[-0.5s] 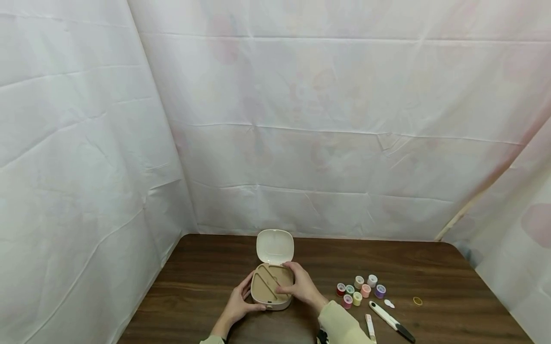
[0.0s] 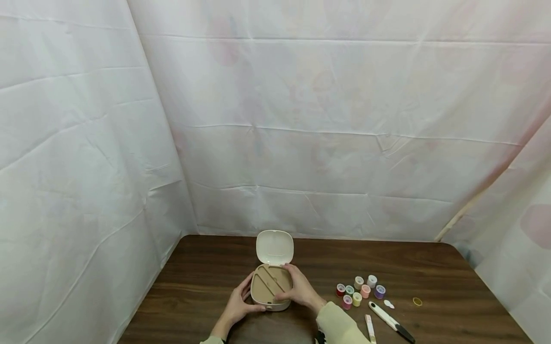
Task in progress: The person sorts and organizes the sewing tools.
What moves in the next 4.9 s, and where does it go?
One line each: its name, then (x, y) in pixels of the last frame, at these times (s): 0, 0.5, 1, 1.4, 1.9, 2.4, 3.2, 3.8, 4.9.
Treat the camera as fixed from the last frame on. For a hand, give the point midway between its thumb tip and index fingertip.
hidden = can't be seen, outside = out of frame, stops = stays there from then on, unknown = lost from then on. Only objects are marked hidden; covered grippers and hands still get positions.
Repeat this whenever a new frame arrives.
tan plastic insert tray: (271, 284) (271, 284) (272, 284) (271, 284) (272, 284) (272, 284) (273, 284) (277, 285) (298, 311)
right hand: (276, 284) (275, 286) (274, 287) (273, 286) (274, 281) (277, 280) (282, 278) (287, 279) (310, 308)

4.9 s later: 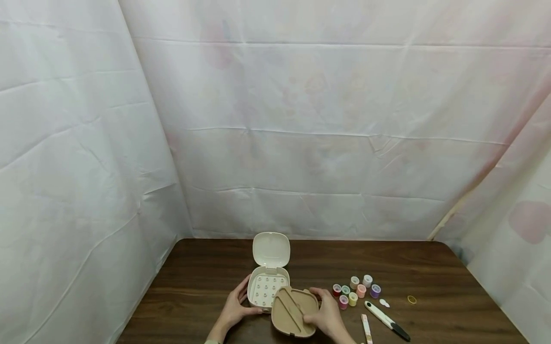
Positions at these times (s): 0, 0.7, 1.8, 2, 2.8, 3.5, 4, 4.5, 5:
tan plastic insert tray: (294, 312) (303, 326) (304, 332) (305, 332) (306, 336) stops
right hand: (307, 309) (314, 324) (316, 331) (316, 331) unknown

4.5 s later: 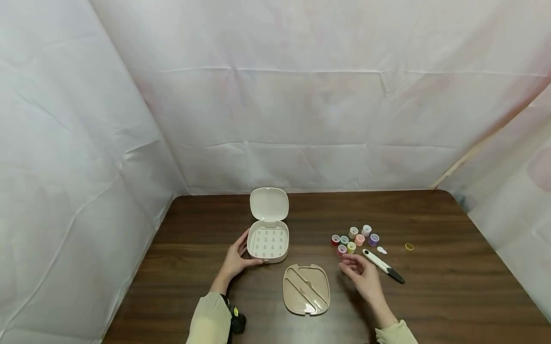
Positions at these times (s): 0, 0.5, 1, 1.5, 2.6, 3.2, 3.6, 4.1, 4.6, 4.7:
right hand: (341, 263) (350, 258) (363, 252) (375, 245) (377, 242) (378, 243) (379, 242) (379, 245) (374, 244) (373, 243)

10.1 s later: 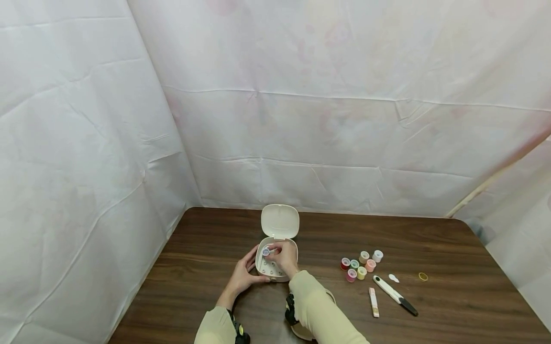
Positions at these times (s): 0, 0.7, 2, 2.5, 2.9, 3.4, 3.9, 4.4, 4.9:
right hand: (265, 256) (268, 254) (289, 261) (308, 271) (324, 275) (341, 278) (359, 275) stops

